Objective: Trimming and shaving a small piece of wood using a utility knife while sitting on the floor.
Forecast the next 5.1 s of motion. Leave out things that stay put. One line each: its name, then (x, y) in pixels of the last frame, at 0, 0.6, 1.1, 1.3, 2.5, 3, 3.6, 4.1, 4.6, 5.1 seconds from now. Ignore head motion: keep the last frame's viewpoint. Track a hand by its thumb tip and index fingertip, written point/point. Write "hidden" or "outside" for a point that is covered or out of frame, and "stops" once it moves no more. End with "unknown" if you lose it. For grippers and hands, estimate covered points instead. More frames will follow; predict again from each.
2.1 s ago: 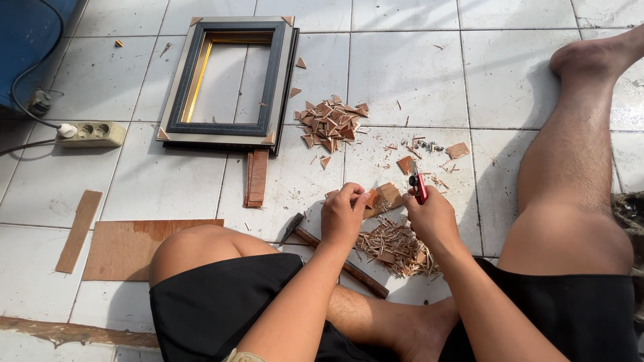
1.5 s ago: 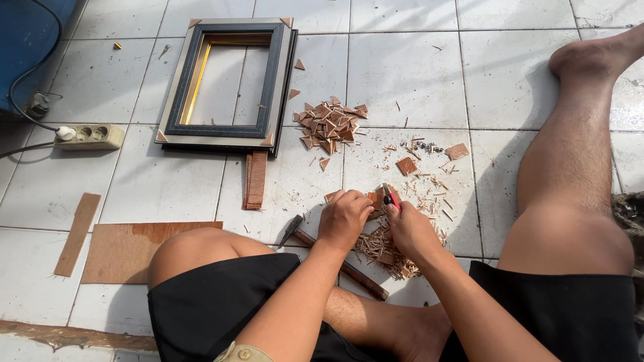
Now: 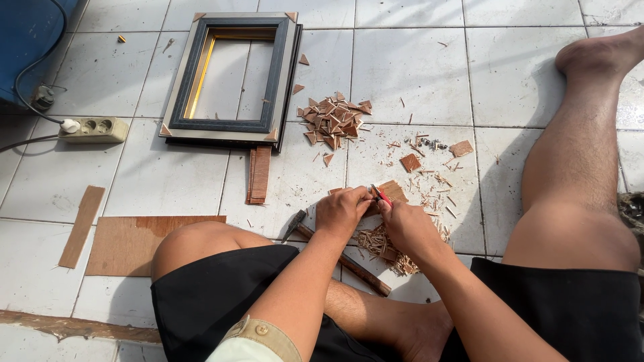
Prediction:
red utility knife: (382, 198) (391, 219) (418, 198) (416, 191) (389, 212) (388, 219) (386, 216) (385, 219) (387, 221) (401, 197)
left hand: (364, 202)/(364, 202) (365, 204)/(361, 205) (370, 201)/(367, 200) (371, 203)/(369, 190) (355, 196)/(364, 207) (360, 201)/(365, 209) (361, 201)/(366, 208) (361, 200)/(366, 208) (358, 201)/(364, 209) (377, 205)/(375, 218)
right hand: (385, 200)/(390, 224) (391, 226)/(405, 245) (415, 205)/(416, 226) (413, 197)/(410, 215) (386, 211)/(390, 233) (384, 219)/(394, 241) (384, 216)/(396, 238) (381, 219)/(390, 242) (386, 223)/(398, 247) (385, 213)/(397, 224)

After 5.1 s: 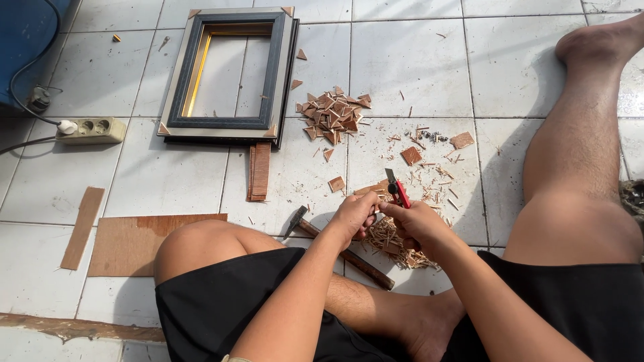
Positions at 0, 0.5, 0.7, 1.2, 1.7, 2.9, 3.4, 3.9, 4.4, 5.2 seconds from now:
red utility knife: (399, 192) (395, 204) (395, 213) (395, 215) (393, 213) (386, 212) (401, 217) (415, 190) (410, 191) (452, 177)
small triangular wood piece: (378, 203) (371, 200) (371, 200) (371, 200) (373, 200) (372, 203) (371, 197) (346, 138) (364, 72) (364, 72)
small triangular wood piece: (394, 197) (394, 197) (394, 197) (394, 197) (394, 197) (394, 197) hidden hidden hidden (426, 187)
left hand: (376, 201)/(374, 213) (364, 199)/(367, 208) (362, 199)/(365, 207) (365, 198)/(367, 204) (365, 198)/(365, 205) (366, 202)/(369, 208) (364, 196)/(369, 207) (346, 146)/(349, 140) (372, 220)/(372, 196) (364, 197)/(377, 182)
right hand: (384, 208)/(396, 219) (387, 207)/(394, 214) (391, 213)/(398, 233) (390, 214)/(398, 235) (389, 213)/(402, 237) (382, 212)/(398, 232) (399, 192)/(389, 226) (401, 193)/(403, 207) (393, 211)/(407, 196) (419, 183)/(431, 185)

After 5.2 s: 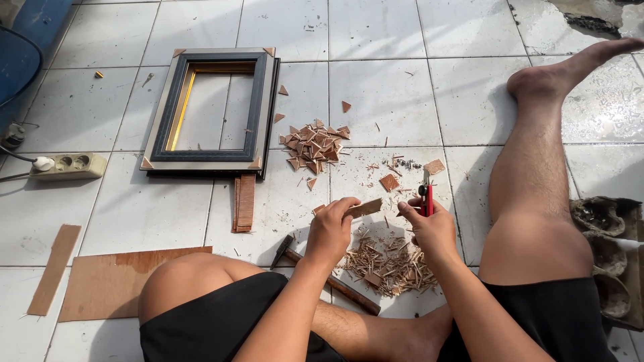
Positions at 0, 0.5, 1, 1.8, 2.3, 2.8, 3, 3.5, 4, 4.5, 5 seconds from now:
red utility knife: (428, 198) (422, 200) (386, 208) (392, 208) (380, 228) (377, 238) (375, 236) (370, 231) (386, 216) (377, 224) (374, 237)
small triangular wood piece: (406, 208) (406, 206) (366, 219) (367, 217) (355, 223) (352, 222) (352, 220) (353, 223) (363, 221) (354, 222) (352, 224)
small rectangular plywood board: (362, 209) (377, 229) (364, 218) stops
left hand: (349, 219)/(360, 205) (364, 240)/(369, 228) (360, 220)/(362, 221) (362, 222)/(358, 217) (352, 221)/(356, 231) (349, 223)/(351, 231) (347, 220)/(350, 227) (347, 221)/(351, 228) (355, 218)/(358, 219) (350, 219)/(351, 224) (346, 220)/(352, 228)
right hand: (398, 205)/(409, 205) (397, 203)/(406, 208) (370, 219)/(370, 214) (374, 217)/(377, 209) (376, 224)/(382, 247) (371, 234)/(383, 258) (369, 234)/(382, 257) (368, 230)/(381, 252) (369, 228)/(374, 230) (365, 229)/(376, 245) (370, 236)/(381, 257)

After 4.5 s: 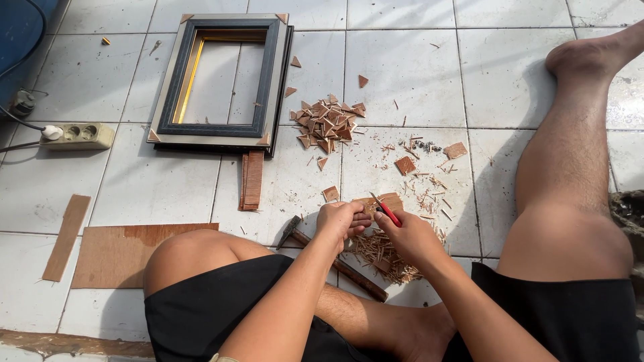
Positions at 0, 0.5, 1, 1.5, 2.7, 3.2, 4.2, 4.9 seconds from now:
red utility knife: (388, 212) (385, 226) (386, 226) (387, 225) (387, 224) (385, 225) stops
right hand: (376, 217)/(386, 233) (381, 225)/(391, 246) (383, 224)/(394, 248) (383, 225)/(393, 250) (383, 222)/(397, 245) (382, 223)/(395, 248) stops

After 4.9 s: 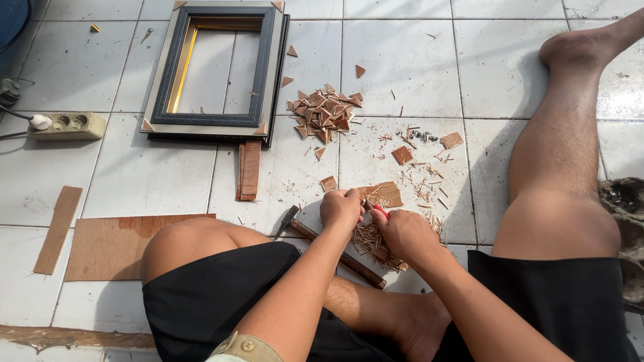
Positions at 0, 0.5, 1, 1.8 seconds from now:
red utility knife: (379, 211) (425, 214) (453, 203) (487, 253)
small triangular wood piece: (363, 201) (368, 196) (324, 162) hidden
left hand: (354, 198)/(363, 207) (363, 196)/(363, 204) (321, 168)/(322, 165) (346, 247)/(358, 210)
right hand: (376, 210)/(389, 233) (417, 214)/(429, 242) (446, 202)/(449, 229) (489, 269)/(496, 256)

